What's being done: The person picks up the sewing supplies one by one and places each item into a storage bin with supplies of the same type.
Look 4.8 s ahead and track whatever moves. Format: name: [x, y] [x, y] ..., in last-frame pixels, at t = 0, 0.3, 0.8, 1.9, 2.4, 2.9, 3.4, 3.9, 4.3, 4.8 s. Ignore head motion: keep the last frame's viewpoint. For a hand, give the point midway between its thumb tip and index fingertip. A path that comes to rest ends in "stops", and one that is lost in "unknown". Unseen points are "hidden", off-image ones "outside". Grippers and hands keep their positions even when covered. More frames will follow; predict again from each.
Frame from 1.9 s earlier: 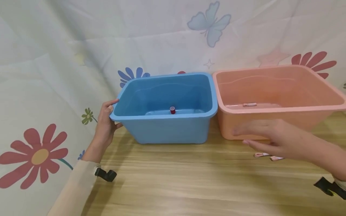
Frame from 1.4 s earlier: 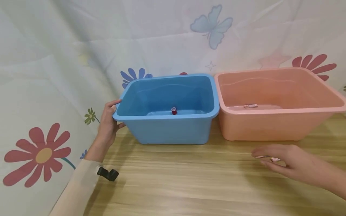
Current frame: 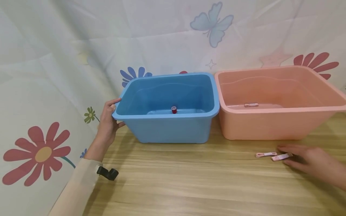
pink ribbon bundle with white label: [282, 157] [284, 157] [285, 159] [282, 158] [284, 149] [288, 131] [289, 126] [290, 125] [286, 123] [283, 122]
right hand: [273, 155] [273, 157] [277, 160] [274, 159] [277, 149] [280, 131] [296, 132] [289, 129] [280, 124] [277, 125]

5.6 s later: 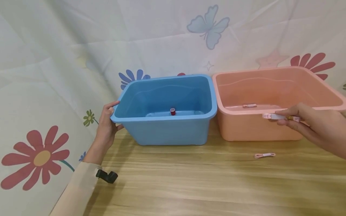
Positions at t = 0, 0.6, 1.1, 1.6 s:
pink ribbon bundle with white label: [281, 117] [275, 106] [273, 95] hidden
right hand: [277, 120] [272, 108] [265, 95] unknown

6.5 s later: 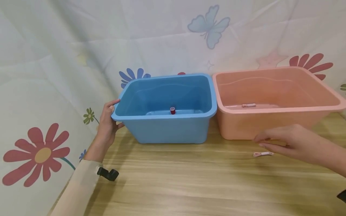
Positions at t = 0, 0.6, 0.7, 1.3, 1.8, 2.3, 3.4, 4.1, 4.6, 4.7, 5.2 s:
pink ribbon bundle with white label: [264, 154] [264, 154] [264, 154] [264, 154] [264, 154] [264, 154] [261, 155] [263, 156] [269, 151] [272, 151] [276, 152]

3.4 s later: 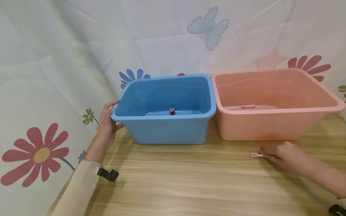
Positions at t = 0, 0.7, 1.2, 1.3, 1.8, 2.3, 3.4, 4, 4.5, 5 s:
pink ribbon bundle with white label: [260, 155] [261, 157] [268, 152] [270, 151] [274, 153] [275, 153] [275, 156] [274, 141] [275, 133] [278, 128]
right hand: [255, 154] [257, 156] [259, 153] [260, 153] [260, 154] [261, 156] [261, 158] [259, 140] [264, 134] [269, 131]

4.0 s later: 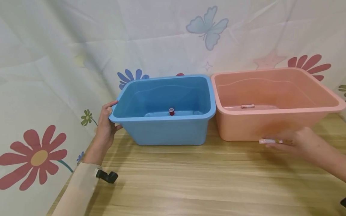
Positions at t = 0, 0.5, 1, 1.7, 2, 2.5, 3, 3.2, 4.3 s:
pink ribbon bundle with white label: [274, 142] [275, 133] [279, 129] [282, 122] [283, 118] [282, 110] [281, 105] [281, 104] [273, 86]
right hand: [259, 141] [264, 135] [269, 131] [272, 124] [274, 120] [274, 116] [276, 112] [276, 111] [264, 95]

